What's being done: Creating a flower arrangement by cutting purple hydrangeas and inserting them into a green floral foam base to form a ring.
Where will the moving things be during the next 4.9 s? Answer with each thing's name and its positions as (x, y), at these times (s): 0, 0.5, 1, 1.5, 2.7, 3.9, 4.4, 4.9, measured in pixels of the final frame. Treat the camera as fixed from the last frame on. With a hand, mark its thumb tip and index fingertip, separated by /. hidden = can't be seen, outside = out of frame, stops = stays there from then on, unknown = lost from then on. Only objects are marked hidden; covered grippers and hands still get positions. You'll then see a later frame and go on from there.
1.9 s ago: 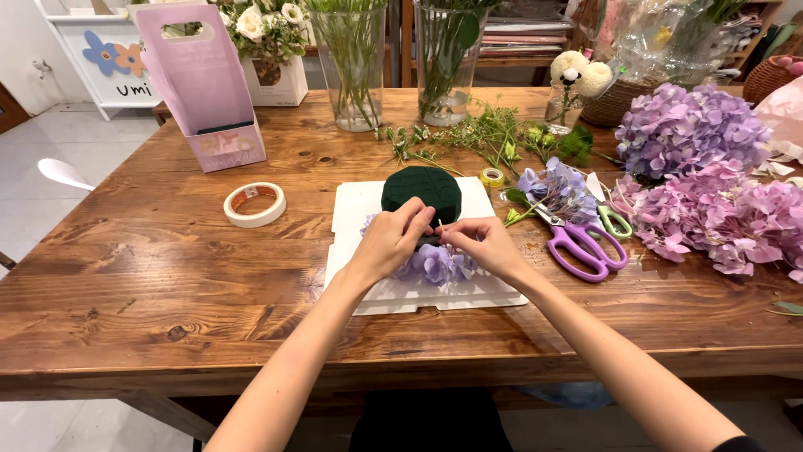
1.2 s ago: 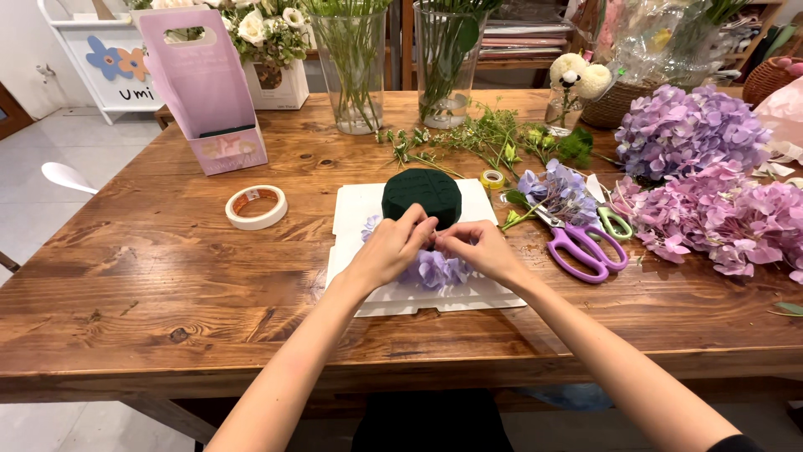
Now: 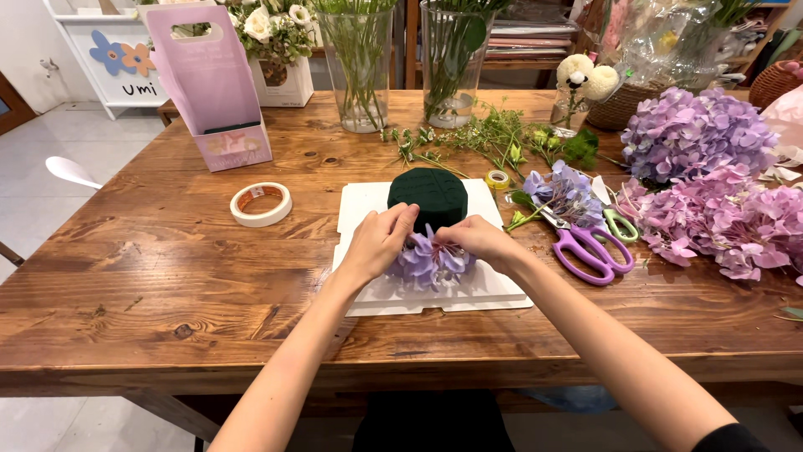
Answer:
left hand: (417, 206)/(408, 237) (415, 205)/(408, 238) (415, 207)/(406, 239) (415, 206)/(408, 241) (382, 165)/(395, 168) (385, 166)/(400, 175) (389, 167)/(400, 176) (383, 149)/(392, 153)
right hand: (431, 239)/(431, 247) (432, 239)/(434, 248) (429, 240)/(430, 247) (429, 240)/(429, 246) (432, 242)/(436, 251) (428, 244)/(430, 252) (425, 241)/(428, 249) (441, 228)/(457, 242)

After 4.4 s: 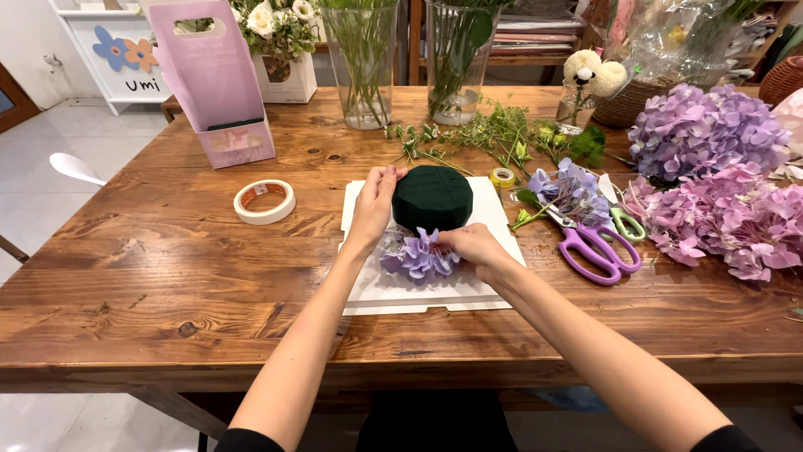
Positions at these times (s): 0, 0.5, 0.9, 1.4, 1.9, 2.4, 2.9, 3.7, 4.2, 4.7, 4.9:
purple-handled scissors: (591, 247) (591, 247) (591, 247) (591, 247) (592, 244) (630, 224) (635, 230) (639, 228) (634, 229) (618, 234) (615, 229)
purple hydrangea sprig: hidden hidden hidden hidden hidden hidden hidden hidden hidden (574, 175) (561, 142)
left hand: (393, 166)/(404, 174) (386, 147)/(395, 151) (417, 123)/(418, 128) (532, 164)/(533, 155) (548, 197)/(551, 197) (553, 186)/(547, 170) (565, 194)/(561, 175) (566, 204)/(565, 185) (568, 200)/(567, 181) (566, 195)/(566, 178) (567, 175)/(558, 151)
right hand: (428, 240)/(431, 248) (444, 228)/(460, 241) (466, 234)/(465, 226) (560, 224)/(549, 217) (572, 262)/(583, 226) (600, 247)/(601, 221) (594, 242)/(599, 223) (601, 239)/(601, 224) (595, 239)/(596, 222) (580, 248)/(586, 228) (580, 240)/(590, 222)

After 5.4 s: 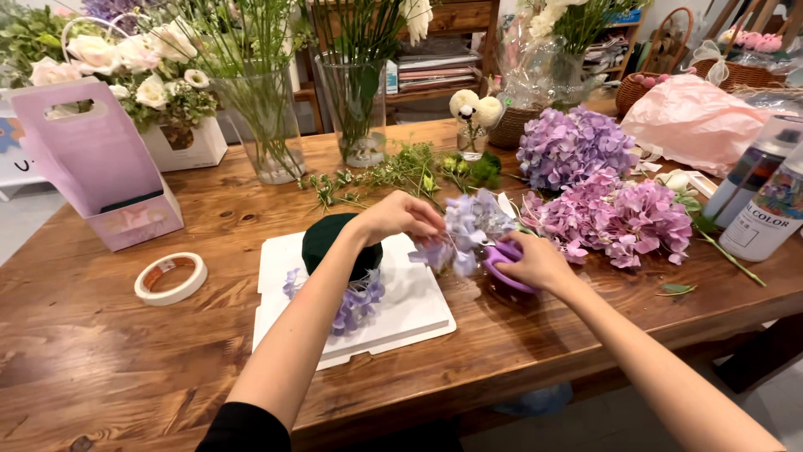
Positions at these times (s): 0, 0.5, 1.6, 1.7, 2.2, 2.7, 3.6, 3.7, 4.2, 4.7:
purple-handled scissors: (503, 261) (505, 283) stops
purple hydrangea sprig: (459, 239) (437, 260) (412, 282) (413, 285) (429, 286) (402, 287) (412, 287) (406, 289) stops
left hand: (435, 231)/(444, 219) (429, 242)/(435, 231) (404, 253)/(405, 236) (408, 251)/(407, 235) (418, 252)/(418, 241) (377, 234)/(377, 224) (364, 266)/(367, 276) stops
right hand: (491, 266)/(494, 241) (460, 226)/(452, 225) (401, 252)/(402, 261) (401, 258)/(404, 266) (420, 270)/(417, 272) (397, 278)/(390, 282) (405, 276)/(405, 285) (398, 279)/(396, 290) stops

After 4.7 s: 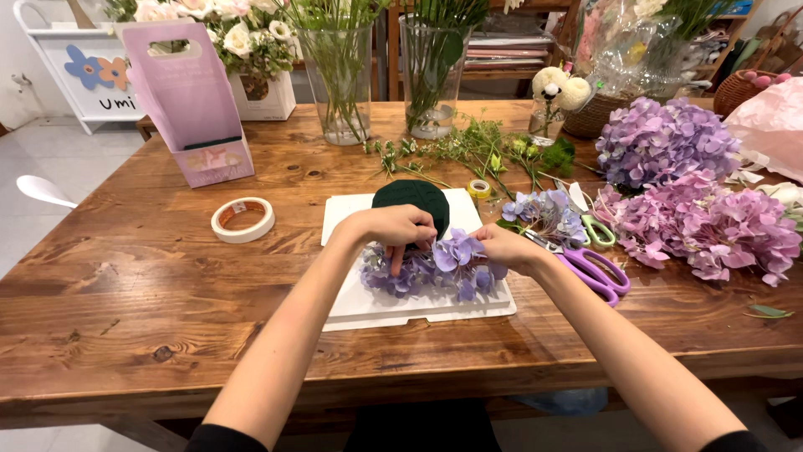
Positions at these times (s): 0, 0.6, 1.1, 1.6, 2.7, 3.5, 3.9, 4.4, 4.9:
left hand: (426, 238)/(432, 249) (422, 259)/(427, 253) (423, 269)/(428, 262) (421, 268)/(428, 266) (419, 263)/(421, 262) stops
right hand: (454, 253)/(454, 264) (463, 262)/(456, 264) (461, 261)/(451, 262) (456, 259)/(446, 261) (448, 250)/(447, 260) (451, 245)/(445, 249) (449, 243)/(444, 244) (449, 242)/(444, 244) (447, 237)/(444, 241)

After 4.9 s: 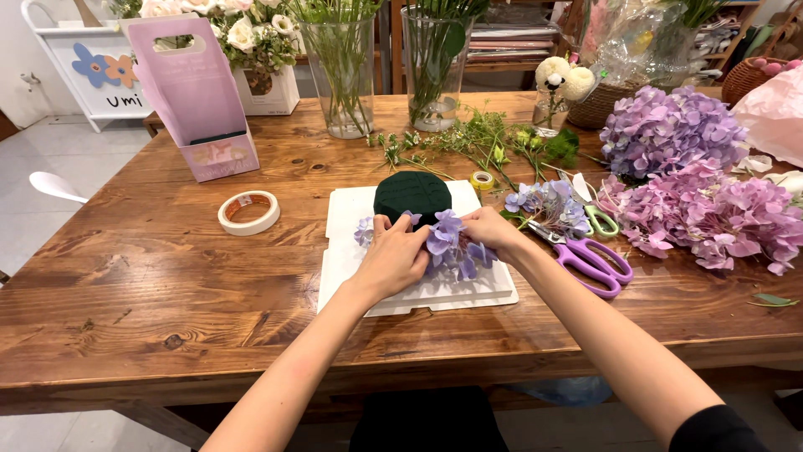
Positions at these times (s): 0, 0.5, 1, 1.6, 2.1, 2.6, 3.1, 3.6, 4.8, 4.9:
left hand: (423, 252)/(423, 249) (405, 217)/(410, 217) (408, 148)/(409, 145) (432, 146)/(420, 154) (429, 142)/(421, 155) (428, 146)/(421, 157) stops

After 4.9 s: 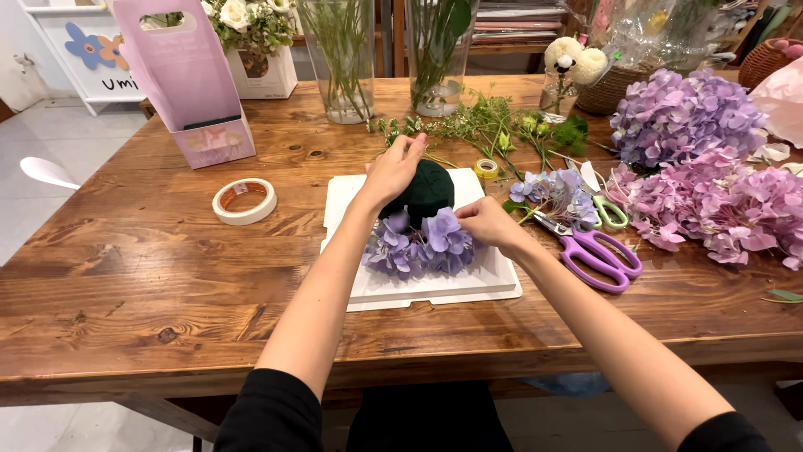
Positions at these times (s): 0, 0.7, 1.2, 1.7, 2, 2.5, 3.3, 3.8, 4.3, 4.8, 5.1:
purple-handled scissors: (591, 251) (591, 251) (591, 251) (578, 260) (580, 255) (609, 246) (601, 247) (590, 241) (614, 252) stops
white square base board: (414, 239) (415, 239) (404, 241) (395, 243) stops
purple hydrangea sprig: (448, 239) (423, 245) stops
small pale blue hydrangea sprig: hidden hidden hidden hidden hidden hidden (573, 186) (522, 141) (505, 213) (481, 231) (469, 246)
blue-lavender hydrangea head with stem: (553, 196) (553, 196) (553, 196) (553, 196) (564, 196) (572, 196) (587, 199) (574, 196) stops
left hand: (425, 134)/(420, 149) (334, 181)/(317, 197) (338, 157)/(335, 179) (441, 138)/(438, 134) (533, 188)/(540, 188) (543, 196)/(541, 189) (567, 205)/(556, 176) (512, 138)/(511, 114) (494, 204)/(503, 185) (459, 220)/(469, 204) (399, 138)/(399, 126)
right hand: (444, 226)/(443, 228) (497, 189)/(492, 197) (489, 205)/(489, 220) (566, 244)/(566, 233) (581, 275)/(581, 231) (596, 255)/(590, 227) (590, 253)/(593, 225) (583, 242)/(593, 216) (500, 182)/(477, 209) (466, 208)/(456, 222) (449, 230)/(448, 236)

